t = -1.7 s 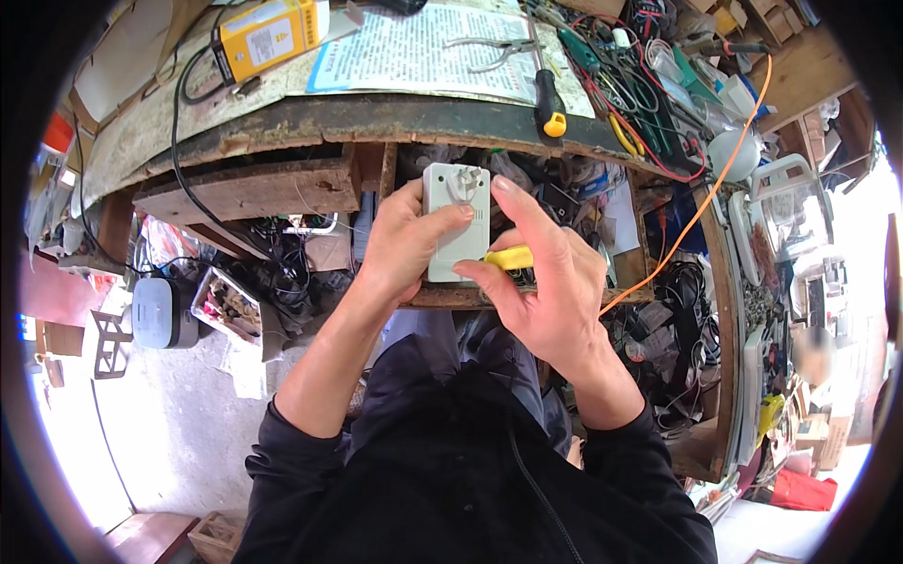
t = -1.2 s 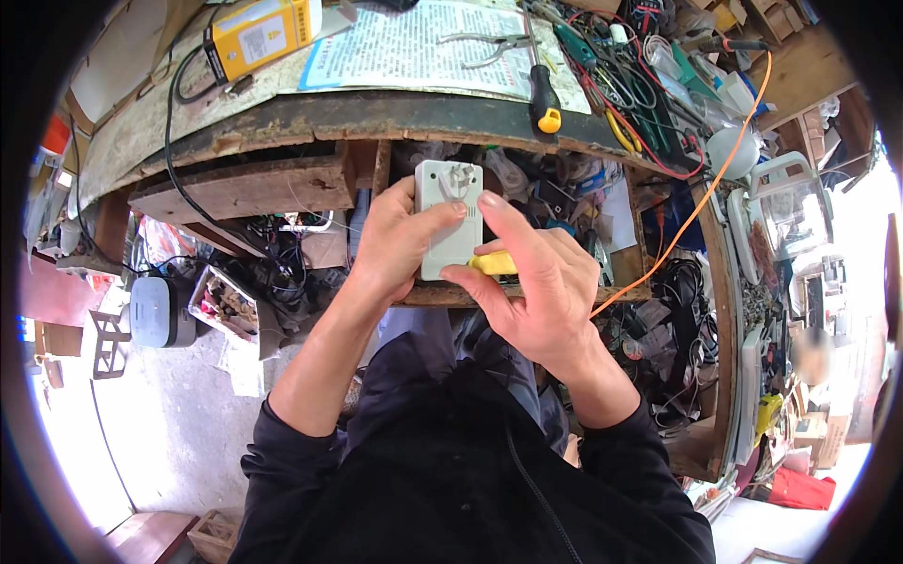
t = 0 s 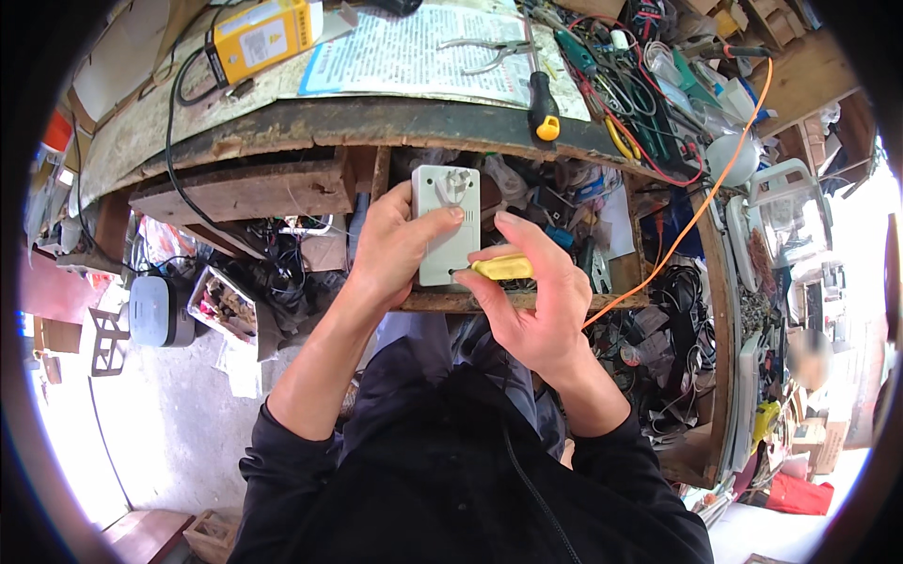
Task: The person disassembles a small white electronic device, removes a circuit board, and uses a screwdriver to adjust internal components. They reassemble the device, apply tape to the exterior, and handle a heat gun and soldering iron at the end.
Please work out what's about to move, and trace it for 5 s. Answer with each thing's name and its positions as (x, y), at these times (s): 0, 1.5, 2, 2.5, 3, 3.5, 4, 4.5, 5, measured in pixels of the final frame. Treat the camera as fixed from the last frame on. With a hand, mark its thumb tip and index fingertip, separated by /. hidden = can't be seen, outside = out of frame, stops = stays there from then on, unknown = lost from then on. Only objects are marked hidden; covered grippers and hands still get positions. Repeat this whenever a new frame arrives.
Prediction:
white plug-in electronic device: (446, 226) (455, 220) (459, 213) (461, 215) (460, 228) (474, 223) (468, 229) stops
small yellow screwdriver: (497, 268) (556, 254) (570, 82) (561, 87) stops
left hand: (456, 212)/(455, 196) (468, 233)/(457, 182) (469, 233)/(461, 182) (466, 248)/(463, 190) (463, 250)/(467, 198) (473, 240)/(468, 194) (462, 224)/(462, 205) (470, 230)/(466, 206) (481, 251)/(482, 204)
right hand: (460, 274)/(500, 214) (519, 252)/(579, 198) (571, 89)/(590, 74) (482, 225)/(484, 184) (483, 246)/(485, 197) (506, 203)/(503, 179) (502, 191)/(494, 174) (479, 217)/(498, 177) (482, 222)/(504, 173)

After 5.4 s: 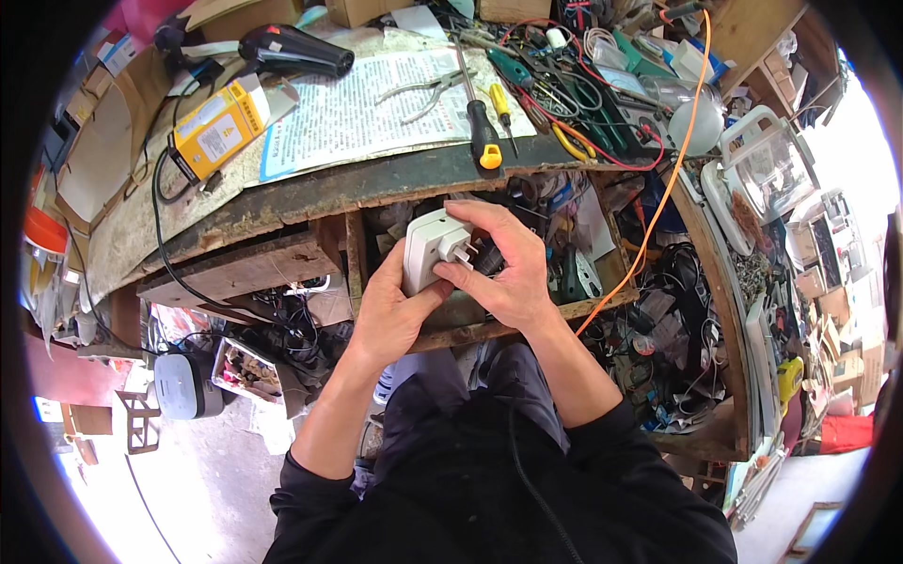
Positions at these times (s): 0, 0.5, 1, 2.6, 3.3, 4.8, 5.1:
white plug-in electronic device: (433, 252) (430, 266) (434, 270) (433, 273) (427, 264) (410, 244) (413, 243)
left hand: (450, 283)/(443, 234) (445, 280)/(440, 241) (445, 275)/(440, 243) (417, 263)/(433, 240) (401, 254)/(407, 224) (407, 260)/(400, 227) (406, 263)/(401, 233)
right hand: (440, 268)/(457, 208) (439, 257)/(452, 205) (444, 253)/(451, 212) (457, 245)/(460, 223) (447, 244)/(458, 224) (439, 265)/(462, 244) (440, 271)/(460, 246)

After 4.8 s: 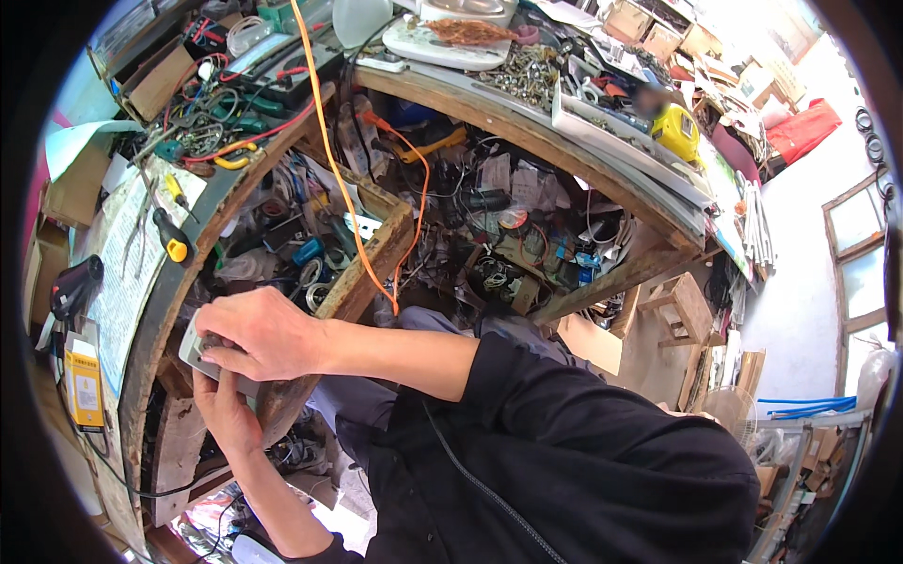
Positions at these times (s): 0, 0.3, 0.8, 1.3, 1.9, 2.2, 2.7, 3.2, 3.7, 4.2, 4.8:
white plug-in electronic device: (206, 352) (206, 350) (206, 354) (209, 354) (210, 350) (209, 347) (209, 348) (206, 350) (207, 347) (236, 351) (224, 333)
right hand: (215, 358)/(212, 331) (217, 363)/(214, 332) (220, 364)/(218, 338) (222, 355)/(221, 335) (227, 351)/(220, 331) (227, 354)/(221, 334) (230, 364)/(231, 348) (232, 364)/(222, 344) (229, 355)/(210, 319) (239, 338)/(217, 300) (240, 335)/(218, 294)

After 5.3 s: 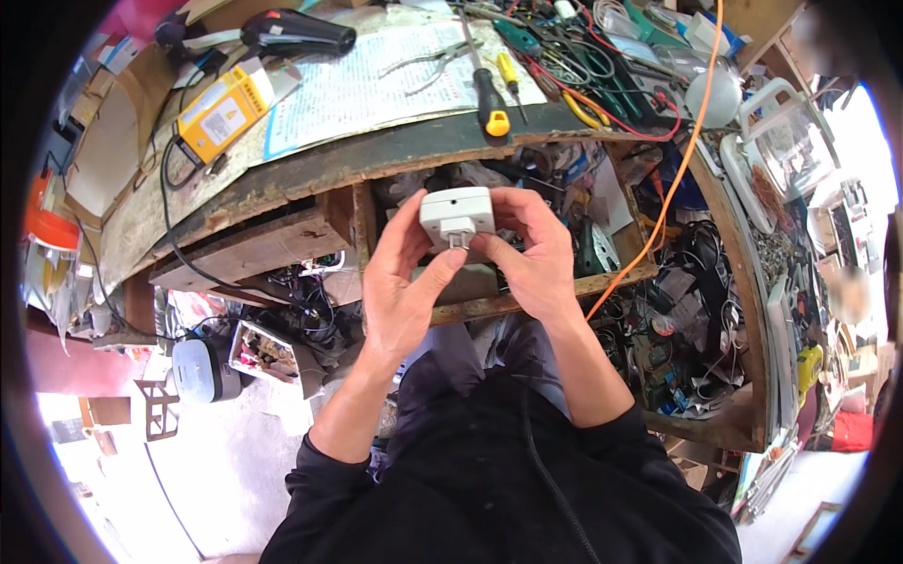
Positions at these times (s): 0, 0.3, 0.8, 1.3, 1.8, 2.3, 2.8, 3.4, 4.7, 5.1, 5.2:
white plug-in electronic device: (457, 217) (463, 221) (463, 223) (463, 238) (463, 241) (453, 240) (459, 238) (467, 231) stops
left hand: (462, 256)/(425, 195) (466, 266)/(428, 196) (467, 268)/(429, 197) (462, 247)/(442, 205) (462, 249)/(441, 210) (457, 249)/(430, 214) (470, 258)/(444, 222) (467, 264)/(452, 208) (465, 253)/(455, 227) stops
right hand: (477, 240)/(487, 196) (476, 241)/(489, 203) (476, 242)/(490, 205) (481, 229)/(498, 179) (479, 224)/(490, 183) (469, 240)/(485, 187) (476, 238)/(490, 194) (490, 227)/(504, 183) stops

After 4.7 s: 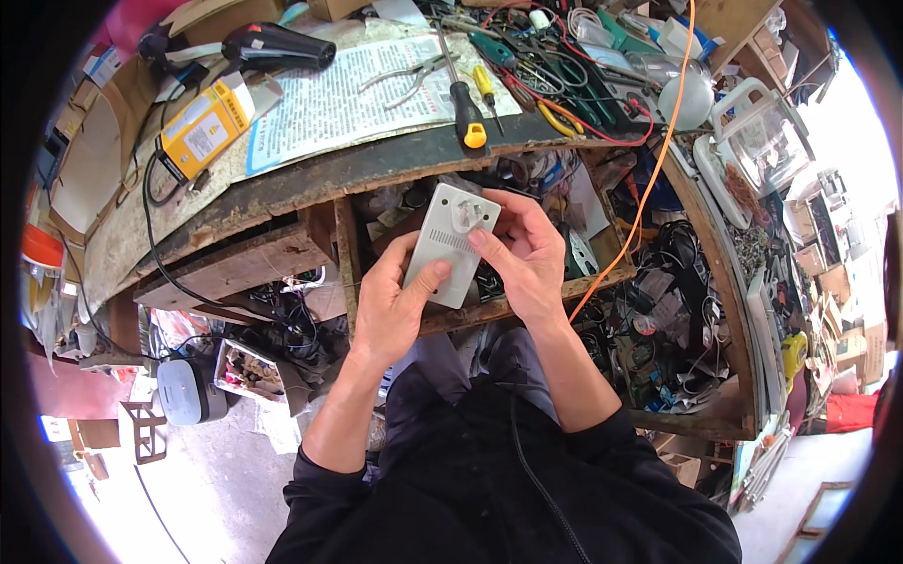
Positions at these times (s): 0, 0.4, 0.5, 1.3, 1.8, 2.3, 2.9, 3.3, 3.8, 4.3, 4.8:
white plug-in electronic device: (450, 244) (452, 242) (452, 241) (439, 240) (440, 242) (439, 243) (444, 242) (452, 237) (452, 233) (480, 152) (415, 224)
yellow cardboard product box: (205, 128) (205, 128) (205, 128) (205, 128) (205, 128) (205, 128) (205, 128) (205, 128) (209, 131) (288, 211) (322, 253)
left hand: (446, 263)/(436, 238) (448, 264)/(436, 236) (450, 264)/(434, 231) (442, 268)/(411, 217) (449, 278)/(410, 218) (451, 281)/(411, 221) (452, 282)/(413, 219) (441, 269)/(402, 207) (196, 159)/(172, 114) (286, 265)/(243, 181) (323, 284)/(271, 229)
right hand: (472, 236)/(485, 194) (474, 238)/(488, 194) (474, 238)/(488, 194) (460, 259)/(469, 208) (462, 260)/(469, 211) (460, 265)/(468, 217) (462, 265)/(474, 214) (460, 257)/(474, 209) (466, 251)/(498, 179) (494, 198)/(583, 110) (425, 259)/(467, 165)

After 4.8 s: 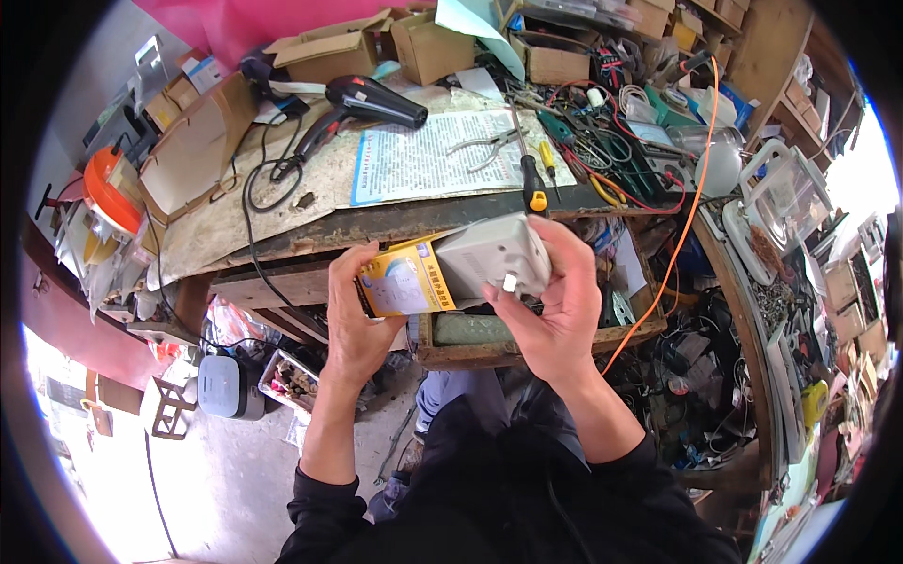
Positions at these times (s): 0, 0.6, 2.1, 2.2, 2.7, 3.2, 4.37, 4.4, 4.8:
white plug-in electronic device: (491, 259) (446, 278) (484, 281) (493, 280) (491, 275) (424, 247) hidden hidden hidden
yellow cardboard product box: (406, 279) (411, 298) (466, 305) (472, 303) (469, 301) (431, 276) (337, 138) stops
orange power cord: (689, 223) (689, 223) (707, 208) (717, 206) (707, 220) (673, 255) (703, 206) stops
left hand: (402, 305)/(372, 250) (424, 322)/(377, 276) (485, 337)/(436, 288) (491, 335)/(441, 285) (493, 333)/(438, 280) (450, 321)/(388, 277) (358, 152)/(318, 137) (360, 153)/(322, 136) (341, 177)/(292, 156)
right hand: (494, 287)/(532, 221) (460, 333)/(465, 271) (670, 250)/(671, 246) (673, 246)/(676, 241) (680, 271)/(680, 268) (632, 384)/(623, 372) (559, 286)/(574, 243) (564, 285)/(581, 237) (567, 292)/(601, 217)

